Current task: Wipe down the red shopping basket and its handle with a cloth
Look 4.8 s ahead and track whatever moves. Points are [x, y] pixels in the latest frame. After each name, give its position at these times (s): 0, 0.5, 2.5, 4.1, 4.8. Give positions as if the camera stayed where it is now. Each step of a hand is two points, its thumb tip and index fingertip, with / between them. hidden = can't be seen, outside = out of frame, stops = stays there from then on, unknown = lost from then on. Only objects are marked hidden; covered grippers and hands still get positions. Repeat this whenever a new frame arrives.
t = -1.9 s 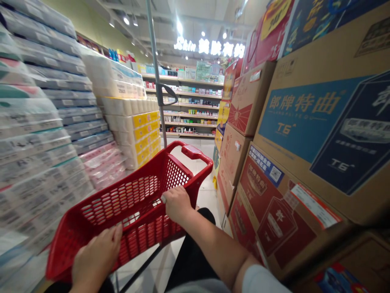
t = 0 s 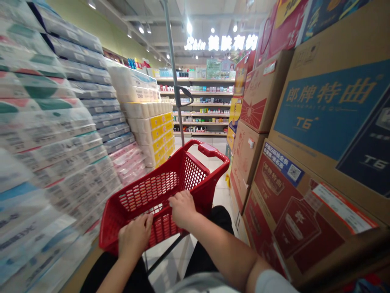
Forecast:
small whitish cloth: [177, 203] [176, 208] [154, 221] [156, 217] [157, 215]
left hand: [150, 218]/[150, 218] [170, 210]/[171, 196] [149, 216]/[147, 219] [154, 214]/[151, 217] [156, 223]/[158, 211]
right hand: [173, 210]/[172, 205] [171, 199]/[166, 185] [186, 188]/[187, 185] [182, 196]/[185, 199] [183, 195]/[185, 199]

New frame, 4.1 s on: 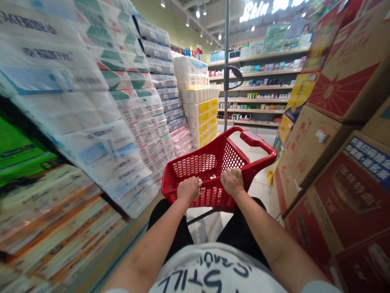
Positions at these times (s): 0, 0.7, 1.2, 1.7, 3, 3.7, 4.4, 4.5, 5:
small whitish cloth: [199, 185] [200, 184] [202, 182] [210, 183] [185, 189] [186, 189] stops
left hand: [198, 182]/[195, 183] [199, 189]/[201, 180] [201, 184]/[202, 176] [209, 186]/[209, 180] [184, 188]/[184, 189] unknown

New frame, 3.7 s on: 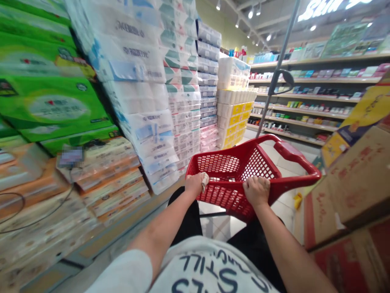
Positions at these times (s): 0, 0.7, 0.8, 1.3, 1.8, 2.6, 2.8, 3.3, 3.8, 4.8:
red plastic shopping cart: [239, 179] [237, 176] [237, 175] [237, 174] [239, 178] [236, 177] [235, 178] [233, 177] [229, 170] [228, 171]
small whitish cloth: [209, 182] [210, 183] [210, 180] [211, 182] [221, 188] [210, 184] [228, 185] [228, 183] [229, 180] [241, 175]
right hand: [247, 181]/[249, 186] [247, 179]/[249, 184] [247, 179]/[249, 184] [247, 179]/[249, 184] [248, 180]/[249, 185] [243, 180]/[245, 185] [242, 181]/[244, 186] [239, 181]/[242, 187] [235, 182]/[233, 178] [242, 186]/[236, 178]

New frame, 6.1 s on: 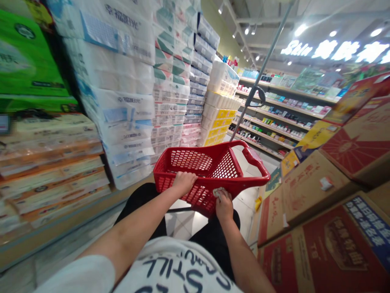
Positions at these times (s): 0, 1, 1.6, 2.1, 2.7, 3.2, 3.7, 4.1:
red plastic shopping cart: [204, 174] [201, 171] [193, 163] [190, 163] [191, 165] [198, 161] [201, 159] [204, 163]
small whitish cloth: [218, 193] [222, 176] [205, 186] [210, 171] [216, 173] [214, 168] [205, 168] [204, 179]
left hand: [197, 177]/[193, 181] [187, 167]/[188, 169] [201, 166]/[203, 168] [199, 165]/[200, 167] [200, 169]/[203, 171] [202, 163]/[202, 167] [197, 160]/[200, 160] [201, 163]/[203, 163]
right hand: [220, 198]/[216, 191] [227, 183]/[222, 172] [206, 192]/[201, 185] [211, 180]/[206, 173] [219, 176]/[217, 171] [216, 173]/[215, 166] [207, 173]/[206, 165] [204, 184]/[199, 178]

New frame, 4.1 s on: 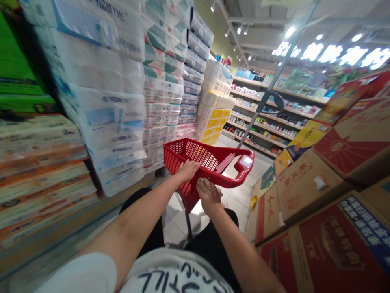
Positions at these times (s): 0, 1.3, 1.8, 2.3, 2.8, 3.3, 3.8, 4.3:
small whitish cloth: [202, 183] [207, 183] [204, 190] [201, 190] [197, 189] [189, 199] [188, 194] [190, 192]
left hand: [198, 166]/[200, 166] [198, 167]/[201, 168] [209, 170]/[212, 171] [207, 172]/[209, 176] [204, 169]/[205, 172] [199, 169]/[202, 173] [197, 167]/[202, 171] [197, 166]/[202, 170]
right hand: [201, 189]/[196, 182] [207, 193]/[201, 185] [207, 196]/[201, 191] unknown

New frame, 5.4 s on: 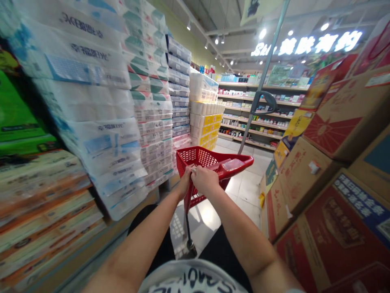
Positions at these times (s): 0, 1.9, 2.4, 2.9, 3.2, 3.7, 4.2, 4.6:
small whitish cloth: hidden [192, 180] [198, 183] [196, 183] [201, 172] [201, 171] [198, 170] hidden
left hand: [188, 168]/[196, 165] [200, 165]/[191, 172] [204, 169]/[196, 175] [203, 170]/[198, 174] [203, 169]/[197, 174] [202, 171]/[199, 171] [199, 168]/[199, 163] [195, 167]/[194, 164]
right hand: [192, 173]/[197, 173] [205, 163]/[208, 169] [207, 164]/[210, 169] [209, 164]/[210, 169] [208, 166]/[208, 170] [206, 166]/[206, 170] [206, 166]/[205, 169] [201, 163]/[201, 164]

